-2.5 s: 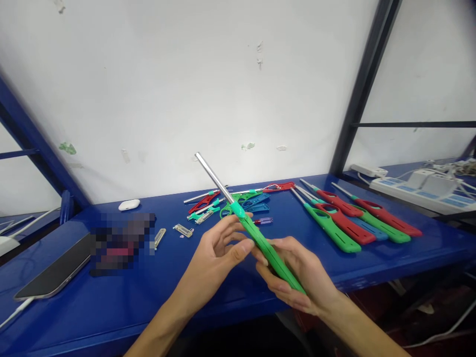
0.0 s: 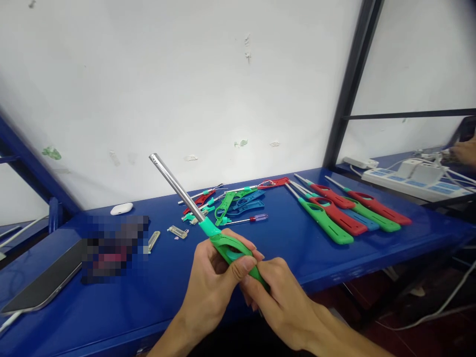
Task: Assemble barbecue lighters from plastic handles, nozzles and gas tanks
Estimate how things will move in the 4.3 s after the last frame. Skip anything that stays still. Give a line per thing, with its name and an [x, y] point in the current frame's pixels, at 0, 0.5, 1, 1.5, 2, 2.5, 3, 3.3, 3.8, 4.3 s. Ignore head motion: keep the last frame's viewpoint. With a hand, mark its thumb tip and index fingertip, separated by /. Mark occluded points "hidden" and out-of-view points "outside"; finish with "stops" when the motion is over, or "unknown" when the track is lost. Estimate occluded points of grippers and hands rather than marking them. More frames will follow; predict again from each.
green barbecue lighter: [223, 244] [221, 236] [217, 240] [222, 242] [226, 243] [223, 254] [222, 237] [223, 242] [210, 232] [220, 242]
left hand: [262, 257]/[254, 253] [241, 238]/[243, 237] [240, 241]/[234, 241] [197, 208]/[209, 215] [207, 218]/[222, 227] [203, 227]/[221, 245] [204, 221]/[219, 222] [225, 236]/[228, 240] [201, 218]/[204, 219] [217, 230]/[221, 224]
right hand: [238, 270]/[251, 302] [237, 267]/[244, 286] [234, 267]/[233, 281] [236, 266]/[247, 294] [236, 271]/[248, 289] [234, 278]/[244, 304] [254, 248]/[244, 273] [240, 263]/[237, 253] [256, 240]/[244, 267] [238, 259]/[239, 274]

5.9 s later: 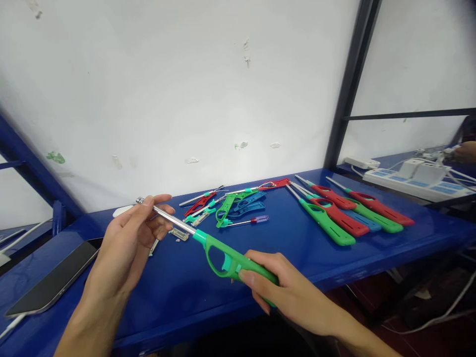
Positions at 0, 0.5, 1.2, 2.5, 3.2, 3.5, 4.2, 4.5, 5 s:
green barbecue lighter: [221, 254] [221, 254] [220, 256] [226, 256] [229, 254] [234, 252] [254, 225] stops
left hand: [160, 196]/[171, 199] [138, 201]/[160, 194] [143, 214]/[146, 212] [158, 225]/[147, 222] [161, 223]/[151, 222] [166, 221]/[161, 217] [172, 225]/[168, 214] [173, 227]/[168, 215] [172, 227]/[165, 216]
right hand: [238, 271]/[243, 292] [238, 273]/[247, 295] [238, 275]/[250, 293] [241, 276]/[229, 246] [255, 275]/[229, 245] [269, 288]/[236, 237] [258, 242]/[254, 217] [258, 240]/[253, 215] [259, 237]/[254, 212]

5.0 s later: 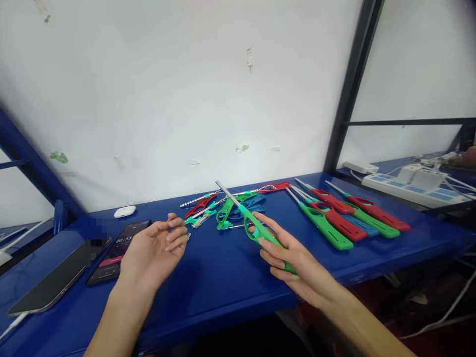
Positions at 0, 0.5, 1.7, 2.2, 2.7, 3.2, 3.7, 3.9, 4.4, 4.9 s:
green barbecue lighter: [257, 225] [305, 210] [310, 228] stops
red handle half shell: [275, 187] [275, 187] hidden [268, 172] [248, 246] [246, 257] stops
red handle half shell: [199, 206] [199, 206] [199, 206] [199, 206] [199, 206] [196, 207] [188, 200] [190, 185] [215, 197] [196, 211]
left hand: [175, 228]/[168, 217] [175, 228]/[167, 216] [170, 226]/[159, 218] [165, 225]/[153, 221] [208, 240]/[214, 235] [205, 277]/[221, 259] [206, 276]/[220, 256] [209, 271]/[220, 252] [202, 249]/[208, 242] [182, 219]/[193, 215]
right hand: [260, 240]/[255, 215] [303, 221]/[296, 206] unknown

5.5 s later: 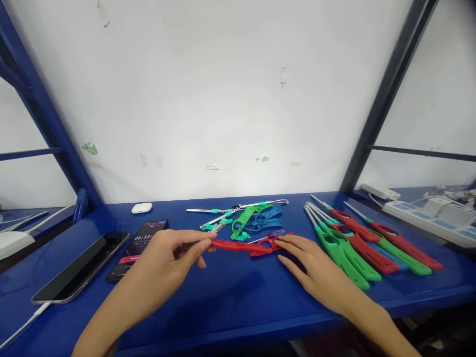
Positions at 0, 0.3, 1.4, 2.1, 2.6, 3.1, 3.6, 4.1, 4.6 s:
red handle half shell: [266, 248] [271, 244] [279, 244] stops
red handle half shell: [238, 246] [257, 268] [264, 281] [265, 280] stops
metal nozzle with teal collar and wires: [262, 203] [262, 203] [261, 202] [262, 202] [277, 184] [242, 250] [216, 276] stops
left hand: [213, 234]/[216, 245] [231, 267]/[240, 265] [231, 287]/[241, 273] [231, 285]/[242, 271] [231, 264]/[238, 266] [247, 254]/[256, 246] [222, 278]/[233, 266] [222, 283]/[232, 270] [221, 278]/[230, 272]
right hand: [282, 258]/[273, 242] [287, 255]/[274, 245] [269, 206]/[266, 200] [271, 202]/[269, 196] [292, 181]/[291, 184] [272, 250]/[262, 243] [272, 277]/[263, 253] [267, 277]/[258, 270] [267, 279]/[261, 278]

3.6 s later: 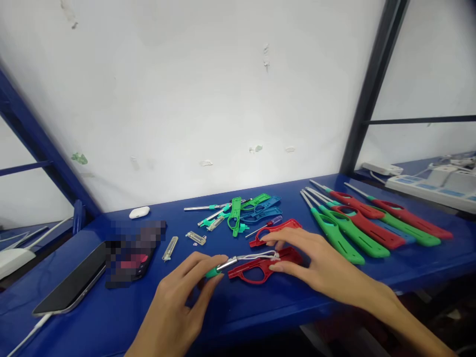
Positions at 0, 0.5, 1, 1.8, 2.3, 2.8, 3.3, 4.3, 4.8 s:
right hand: [270, 266]/[261, 243] [266, 267]/[257, 261] [266, 268]/[260, 269] [265, 270]/[260, 270] [266, 270]/[261, 270] [268, 267]/[261, 264] [268, 264]/[263, 264] [270, 258]/[269, 264] [275, 255]/[263, 256]

